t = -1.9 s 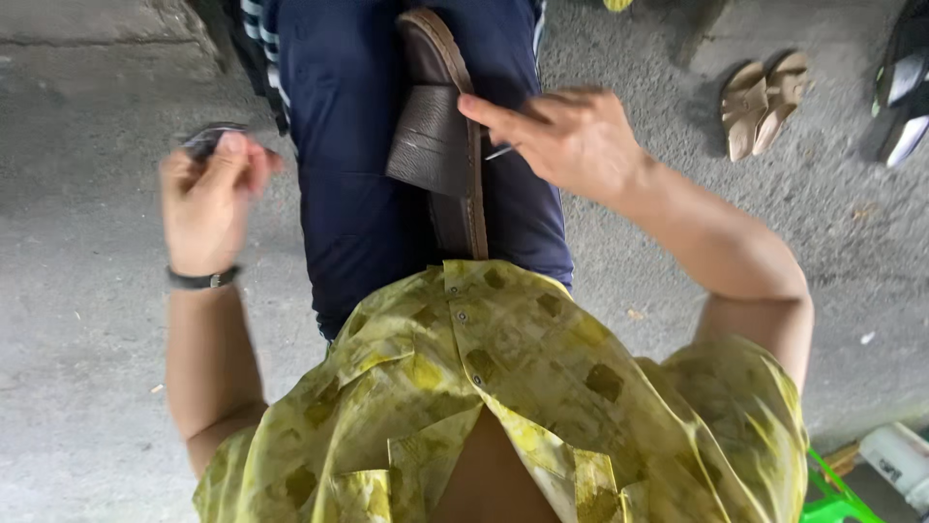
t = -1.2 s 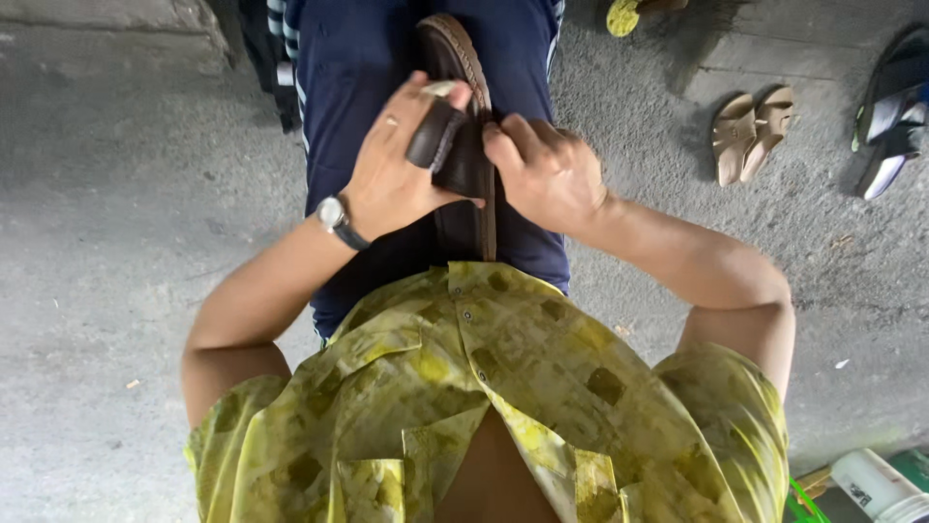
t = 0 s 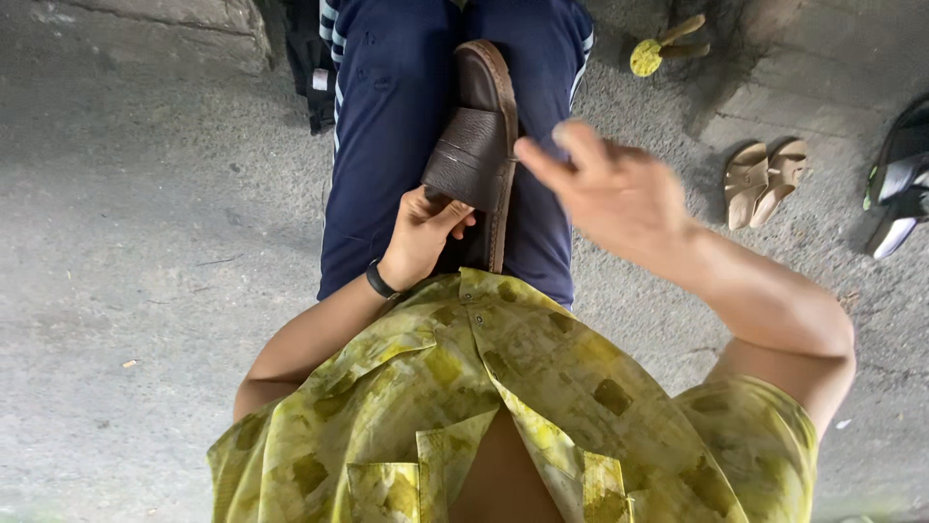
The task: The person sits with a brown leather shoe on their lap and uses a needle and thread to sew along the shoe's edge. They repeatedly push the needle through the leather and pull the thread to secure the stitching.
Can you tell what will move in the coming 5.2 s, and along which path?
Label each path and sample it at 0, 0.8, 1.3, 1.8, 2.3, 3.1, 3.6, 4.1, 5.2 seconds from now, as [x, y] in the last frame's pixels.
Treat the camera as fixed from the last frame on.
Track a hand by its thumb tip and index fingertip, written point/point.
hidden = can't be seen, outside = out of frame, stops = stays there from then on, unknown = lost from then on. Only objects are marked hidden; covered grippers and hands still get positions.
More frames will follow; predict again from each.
wooden-handled stitching awl: [569, 163] [826, 221] [559, 177] [610, 151] [569, 154] [579, 165] [555, 161] [555, 153] hidden
thin dark sewing thread: hidden [623, 160] [417, 201] [475, 190] [531, 179] [480, 150] [453, 159] [449, 149] [449, 205]
left hand: [471, 206]/[475, 217] [245, 211]/[239, 219] [397, 217]/[392, 218] [405, 168]/[375, 83] [513, 197]/[504, 109] [420, 211]/[356, 123] [448, 271]/[447, 228] [475, 199]/[473, 197] [426, 228]/[413, 237]
right hand: [577, 169]/[547, 147] [788, 195]/[797, 185] [540, 155]/[516, 126] [581, 140]/[566, 129] [565, 152]/[522, 143] [640, 132]/[670, 70] [535, 164]/[530, 147] [547, 156]/[532, 146] [566, 215]/[557, 217]

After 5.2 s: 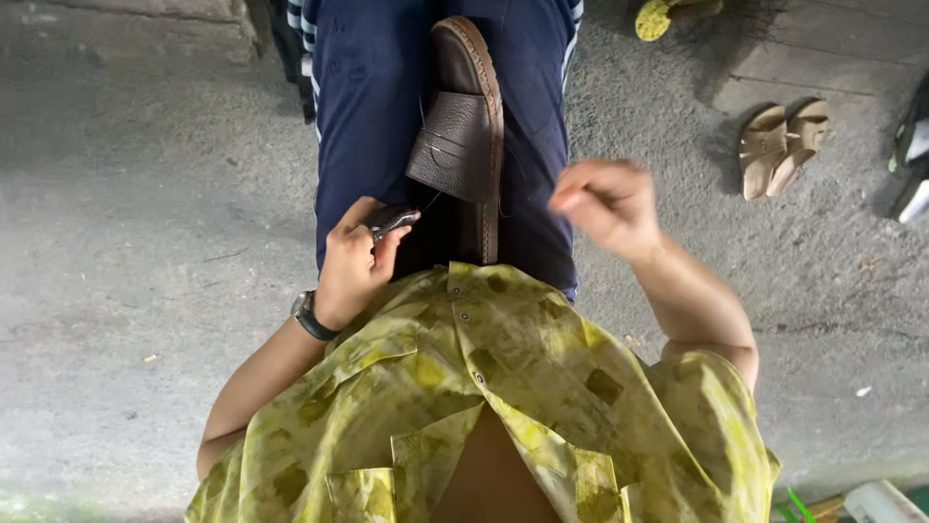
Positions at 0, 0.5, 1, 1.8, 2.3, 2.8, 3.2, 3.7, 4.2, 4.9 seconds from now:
brown leather sandal: [463, 142] [463, 142] [463, 142] [463, 142] [480, 132] [471, 140] stops
thin dark sewing thread: [433, 199] [435, 199] hidden hidden hidden hidden hidden hidden [539, 121] [374, 176]
left hand: [411, 224]/[400, 233] [400, 225]/[397, 232] [162, 179]/[143, 143] [353, 165]/[317, 102] [501, 178]/[498, 98] [413, 227]/[391, 212] [462, 216]/[464, 213] [472, 196]/[476, 213] [464, 246]/[467, 235] [166, 208]/[170, 182]
right hand: [556, 202]/[547, 204] [531, 182]/[522, 187] [895, 122]/[901, 87] [543, 146]/[508, 124] [535, 145]/[521, 125] [538, 146]/[515, 137] [533, 140]/[514, 145] [530, 142]/[518, 140] [614, 212]/[534, 199] [720, 190]/[702, 190]

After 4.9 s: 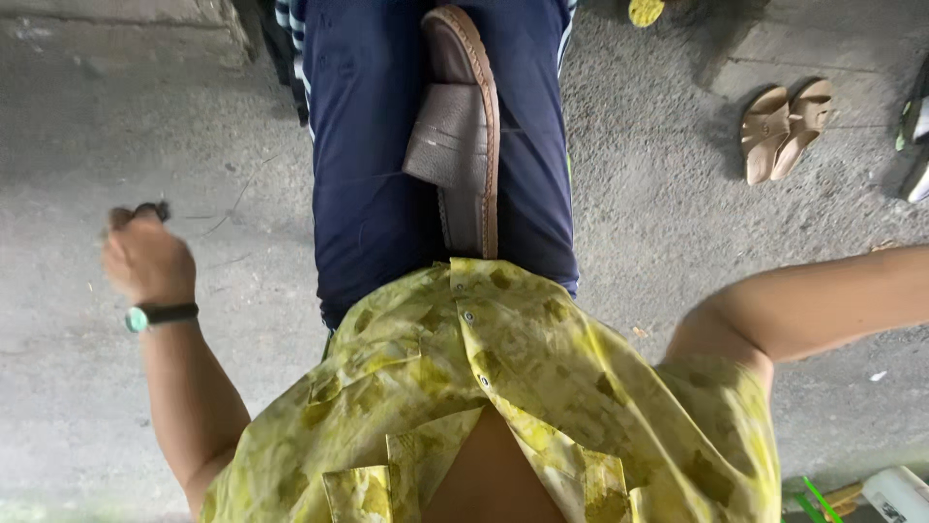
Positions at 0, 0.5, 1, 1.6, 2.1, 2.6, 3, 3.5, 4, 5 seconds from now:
wooden-handled stitching awl: hidden [526, 153] [545, 124] [527, 130] [539, 132] [530, 131] [537, 137] [545, 144] [552, 152] [665, 242]
thin dark sewing thread: [363, 177] hidden hidden hidden hidden hidden hidden [525, 117] [532, 124] hidden
left hand: [162, 216]/[165, 190] [341, 208]/[368, 217] [444, 210]/[417, 96] [509, 199]/[500, 84] [428, 260]/[420, 213] [441, 199]/[440, 193] [446, 181]/[448, 188] [459, 193]/[459, 206] [418, 207]/[410, 122] [464, 134]/[480, 2]
right hand: [712, 180]/[693, 181] [525, 110]/[482, 98] [541, 117]/[496, 116] [500, 117]/[488, 102] [536, 132]/[492, 105] [529, 132]/[495, 119] [517, 133]/[506, 128] [604, 83]/[629, 79] [526, 186]/[527, 189] [637, 255]/[643, 259]

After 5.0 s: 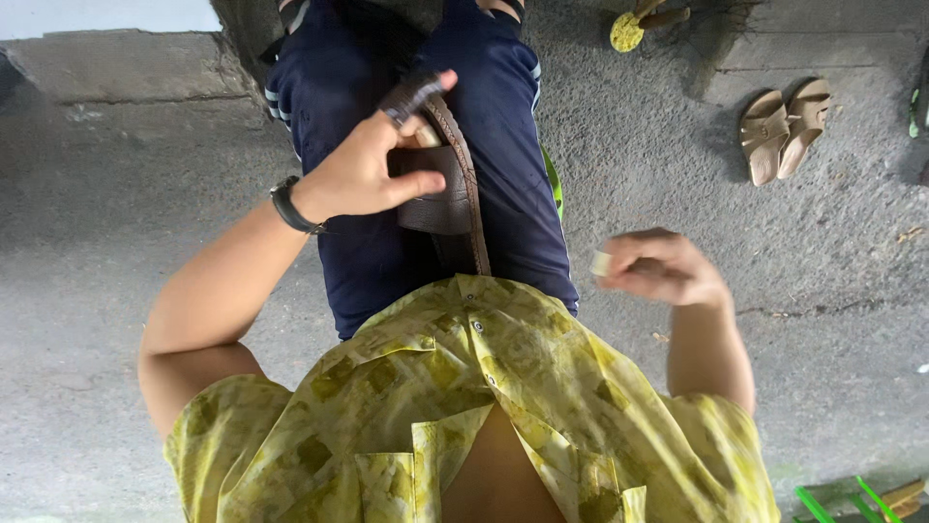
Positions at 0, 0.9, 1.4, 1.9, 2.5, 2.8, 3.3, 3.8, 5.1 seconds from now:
brown leather sandal: [447, 189] [442, 183] [442, 183] [442, 183] [451, 159] [448, 162] [453, 170] [455, 178] [434, 165]
wooden-handled stitching awl: [639, 267] [788, 206] [519, 193] [519, 166] [512, 158] [508, 154] [524, 159] [540, 164] [502, 187]
left hand: [447, 191]/[449, 85] [30, 124]/[33, 160] [424, 142]/[432, 164] [367, 121]/[342, 62] [490, 213]/[453, 136] [422, 160]/[391, 156] [436, 141]/[428, 126] [431, 160]/[426, 140] [390, 130]/[408, 167]
right hand: [615, 280]/[619, 285] [800, 164]/[813, 193] [502, 167]/[474, 151] [512, 175]/[480, 155] [487, 164]/[481, 151] [492, 186]/[497, 162] [498, 186]/[500, 167] [538, 177]/[511, 158] [505, 152]/[464, 136]

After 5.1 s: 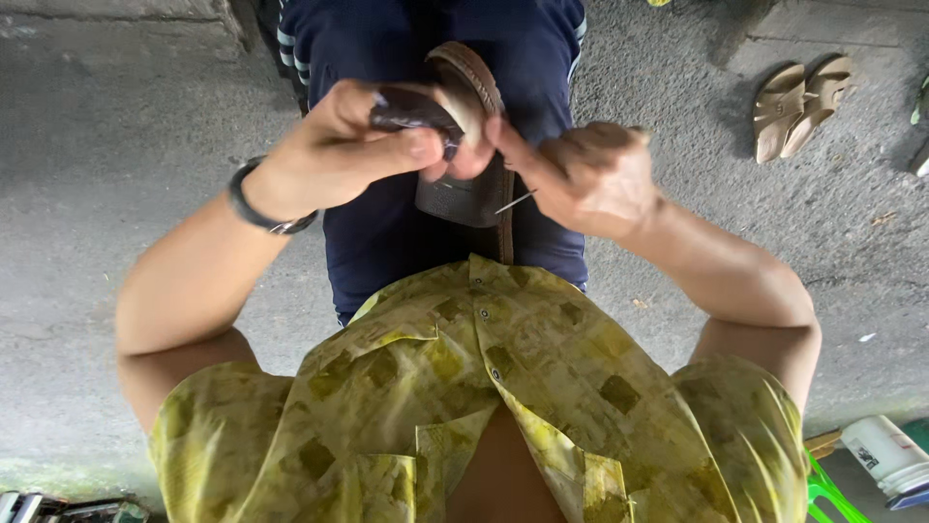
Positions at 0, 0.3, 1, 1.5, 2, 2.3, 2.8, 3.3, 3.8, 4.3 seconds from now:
brown leather sandal: [470, 171] [470, 171] [490, 151] [478, 143] [480, 144] [479, 161] [476, 154] stops
wooden-handled stitching awl: [540, 190] [558, 152] [562, 145] [545, 135] [546, 145] [592, 148] [679, 154] [555, 182] [768, 83] [552, 164]
left hand: [437, 136]/[448, 173] [315, 45]/[290, 14] [528, 225]/[496, 106] [448, 170]/[422, 146] [462, 112]/[458, 117] [462, 142]/[449, 136] [461, 118]/[435, 128] [394, 135]/[383, 159] [327, 80]/[318, 20] [391, 23]/[405, 79]
right hand: [546, 148]/[504, 130] [536, 159]/[522, 142] [553, 162]/[516, 135] [530, 164]/[524, 138] [533, 169]/[524, 138] [526, 170]/[519, 139] [634, 168]/[585, 148] [536, 222]/[540, 224] [763, 102]/[752, 77] [572, 128]/[500, 130]

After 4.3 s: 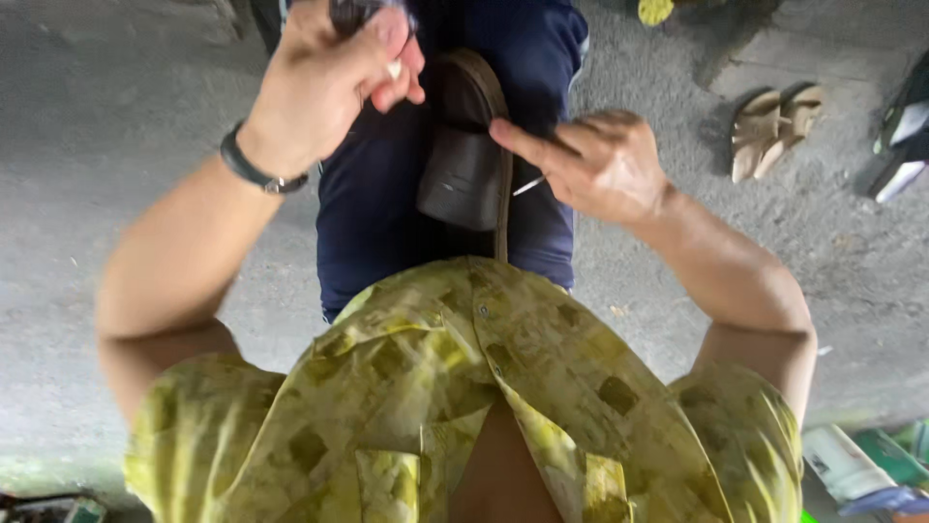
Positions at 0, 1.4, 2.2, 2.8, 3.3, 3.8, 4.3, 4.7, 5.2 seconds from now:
brown leather sandal: [469, 163] [478, 171] [473, 168] [474, 162] [474, 162] [474, 162] [484, 153] [479, 153] [474, 140]
wooden-handled stitching awl: [549, 176] [537, 159] [598, 169] [578, 200] [554, 169] [548, 159] [560, 151] [539, 144] [534, 160]
left hand: [404, 33]/[413, 87] [461, 189]/[462, 170] [460, 154]/[464, 142] [403, 151]/[450, 122] [419, 132]/[417, 140] [293, 9]/[311, 60] [503, 202]/[465, 102] [507, 196]/[467, 104] [477, 126]/[473, 119]
right hand: [569, 142]/[500, 141] [516, 187]/[518, 160] [607, 165]/[555, 144] [580, 184]/[585, 181] [531, 175]/[529, 130] [527, 170]/[512, 125] [557, 146]/[522, 135] [518, 152]/[515, 145] [523, 174]/[531, 147]

